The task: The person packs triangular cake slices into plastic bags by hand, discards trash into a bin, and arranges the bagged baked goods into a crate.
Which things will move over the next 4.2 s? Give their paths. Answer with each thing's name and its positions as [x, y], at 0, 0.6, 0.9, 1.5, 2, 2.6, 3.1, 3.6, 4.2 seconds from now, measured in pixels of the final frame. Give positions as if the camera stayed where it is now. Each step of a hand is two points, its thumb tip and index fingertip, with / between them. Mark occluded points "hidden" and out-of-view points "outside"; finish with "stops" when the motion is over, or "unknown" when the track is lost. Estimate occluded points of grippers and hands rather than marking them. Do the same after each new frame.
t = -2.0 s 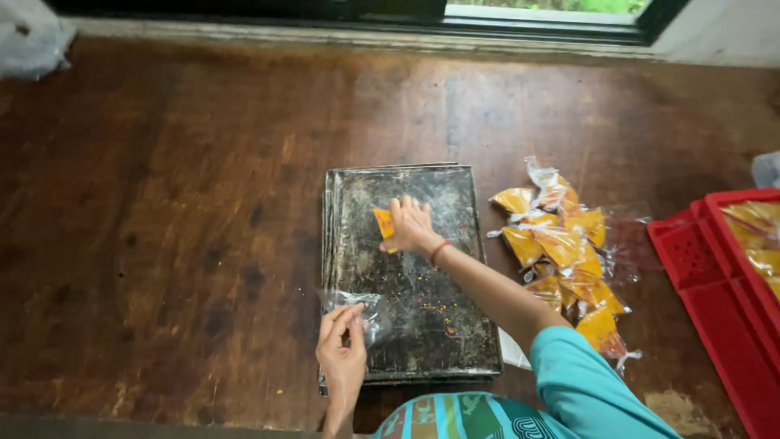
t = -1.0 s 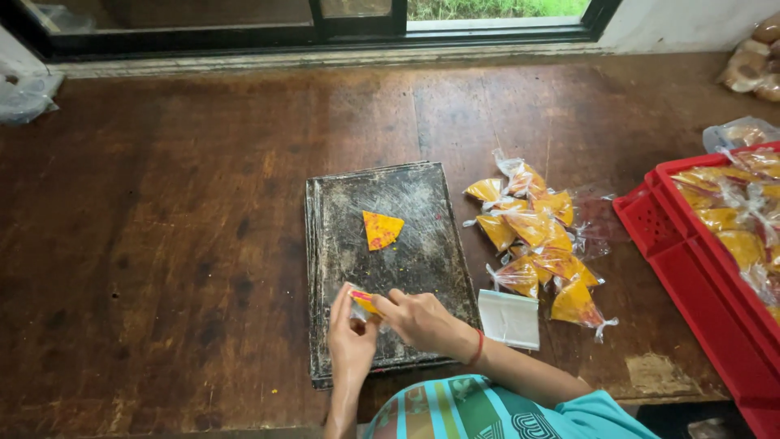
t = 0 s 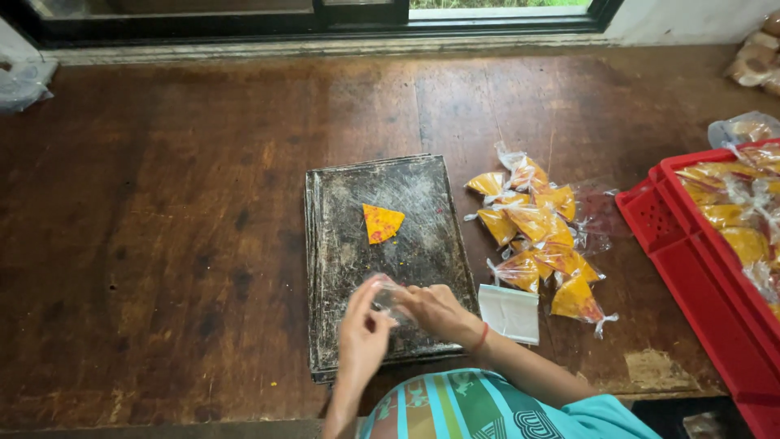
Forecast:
yellow triangular cake slice: [378, 299] [397, 309] [415, 322] [414, 343] [410, 325] [405, 306] hidden hidden hidden
small clear plastic bag: [388, 300] [398, 303] [414, 317] [411, 337] [383, 315] [405, 304] hidden hidden hidden
left hand: [379, 313]/[378, 282] [376, 301]/[379, 293] [381, 299]/[382, 294] [396, 325]/[396, 321] [378, 313]/[376, 312] [379, 307]/[376, 304] [379, 320]/[377, 313] [386, 323]/[386, 316] [425, 318]/[420, 291]
right hand: [400, 309]/[390, 287] [421, 294]/[422, 291] [423, 297]/[423, 293] [401, 309]/[395, 305] [389, 319]/[388, 312] [431, 297]/[431, 303] [487, 333]/[490, 326] [495, 319]/[496, 316] [550, 263]/[541, 269]

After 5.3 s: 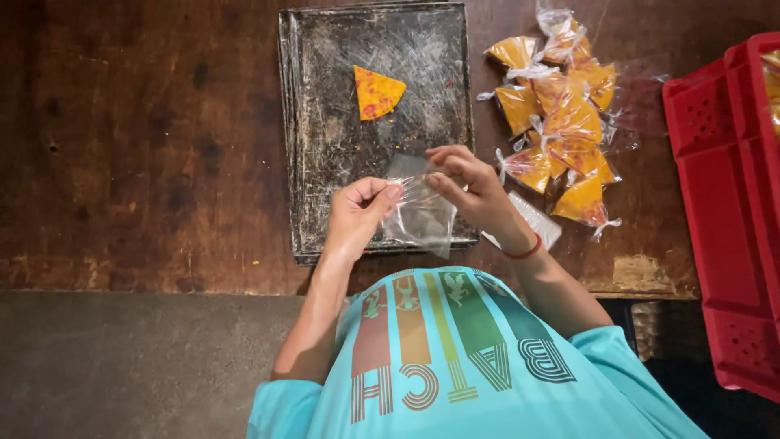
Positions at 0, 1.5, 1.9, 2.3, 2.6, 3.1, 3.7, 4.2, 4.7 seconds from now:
yellow triangular cake slice: [377, 93] [344, 125] [373, 139] [386, 176] [389, 193] [422, 210] [526, 226] [549, 239] hidden
small clear plastic bag: [418, 207] [338, 149] [355, 146] [391, 183] [391, 198] [434, 214] [558, 230] [593, 237] [582, 201]
left hand: [396, 191]/[398, 192] [355, 159]/[330, 119] [384, 183]/[379, 137] [372, 183]/[377, 142] [378, 185]/[383, 151] [400, 186]/[402, 169] [469, 182]/[472, 165] [498, 197]/[500, 209] [510, 193]/[507, 196]
right hand: [432, 183]/[434, 180] [366, 145]/[364, 112] [384, 168]/[367, 128] [407, 179]/[385, 155] [407, 205]/[393, 182] [456, 212]/[455, 205] [532, 175]/[526, 174] [523, 187]/[522, 182] [514, 211]/[507, 200]

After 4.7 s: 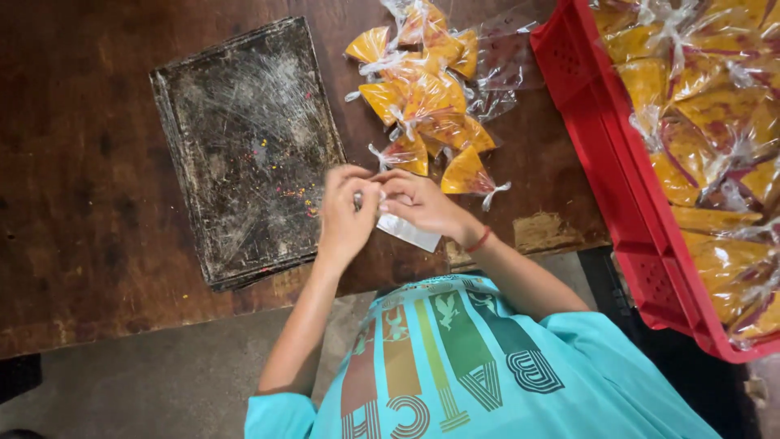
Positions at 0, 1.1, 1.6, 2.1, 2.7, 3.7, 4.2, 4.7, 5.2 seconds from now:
small clear plastic bag: [383, 198] [421, 185] stops
flat stack of empty plastic bags: [411, 229] [420, 204] [415, 205] [413, 209] [420, 217] [417, 209] [397, 227] [362, 270] [291, 317]
crumpled clear plastic scraps: [502, 67] [498, 51] [490, 36] [451, 78] [602, 103] [396, 133] [499, 0] [472, 59] [461, 151]
bagged yellow cake slice: hidden hidden hidden hidden [552, 66] [490, 71] stops
left hand: [379, 189]/[378, 192] [423, 217]/[391, 177] [417, 215]/[398, 194] [416, 219]/[388, 187] [420, 224]/[400, 206] [418, 211]/[410, 196] [394, 228]/[386, 215] [355, 279]/[352, 272] [287, 327]/[284, 316]
right hand: [384, 207]/[376, 197] [470, 100]/[492, 38] [504, 21]/[505, 15] [467, 76]/[467, 68] [622, 58]/[615, 48] [428, 113]/[411, 99] [487, 19]/[480, 19] [466, 74]/[452, 76] [441, 139]/[446, 133]

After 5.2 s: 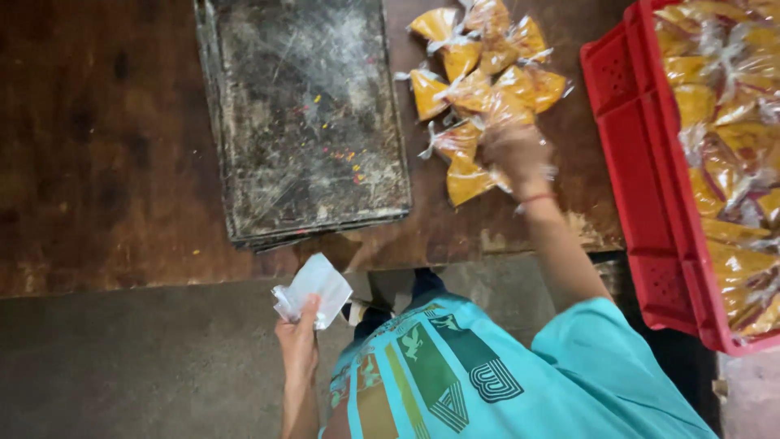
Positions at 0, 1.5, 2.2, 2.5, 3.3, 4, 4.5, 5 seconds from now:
flat stack of empty plastic bags: [314, 291] [399, 241] [360, 276] [317, 293] [116, 408] outside outside outside
crumpled clear plastic scraps: [514, 146] [499, 62] outside outside [162, 287] outside outside outside
left hand: [314, 300]/[309, 289] [396, 244]/[386, 237] [363, 284]/[356, 279] [324, 303]/[318, 300] [118, 416]/[120, 407] outside outside outside
right hand: [496, 132]/[502, 126] [497, 31]/outside outside outside [142, 270]/[135, 271] outside outside outside

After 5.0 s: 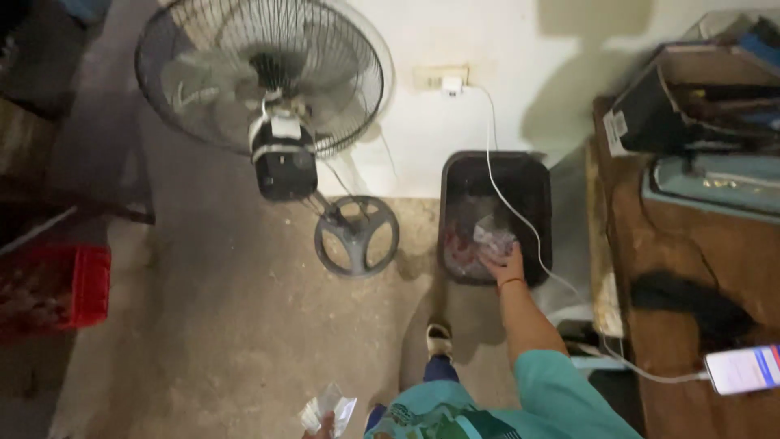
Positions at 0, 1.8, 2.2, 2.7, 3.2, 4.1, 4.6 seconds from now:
flat stack of empty plastic bags: [329, 411] outside hidden hidden hidden hidden hidden
right hand: [477, 261]/[489, 243] outside outside outside outside unknown

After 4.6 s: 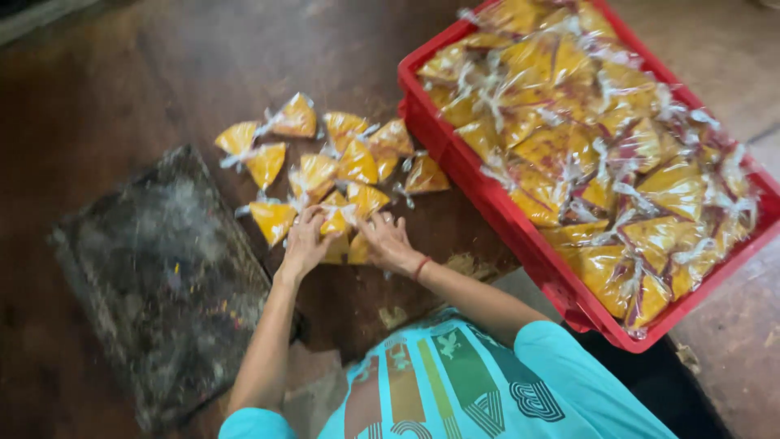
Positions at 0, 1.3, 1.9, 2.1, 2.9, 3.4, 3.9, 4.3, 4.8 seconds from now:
bagged yellow cake slice: [361, 246] [745, 145] hidden hidden hidden hidden hidden hidden hidden
bagged yellow cake slice: [425, 177] [425, 177] [425, 177] [425, 177] [414, 190] [418, 188] [423, 186] [411, 197] [402, 205]
bunch of bagged yellow cake slices: [353, 149] [353, 149] [353, 149] [353, 149] [353, 149] [347, 178] [382, 142] [388, 151] [380, 183]
left hand: [336, 236]/[326, 216] [624, 195]/[655, 137] [590, 255]/[621, 209] [566, 271]/[601, 230] [360, 186]/[336, 126] [351, 193]/[345, 146] [380, 146]/[373, 131] [398, 172]/[380, 126] [386, 184]/[368, 162]
right hand: [370, 257]/[357, 215] [717, 164]/[765, 132] [651, 141]/[670, 114] [640, 143]/[667, 113] [416, 219]/[404, 186] [423, 207]/[408, 187] [418, 193]/[426, 177] [395, 202]/[419, 186] [395, 190]/[407, 173]

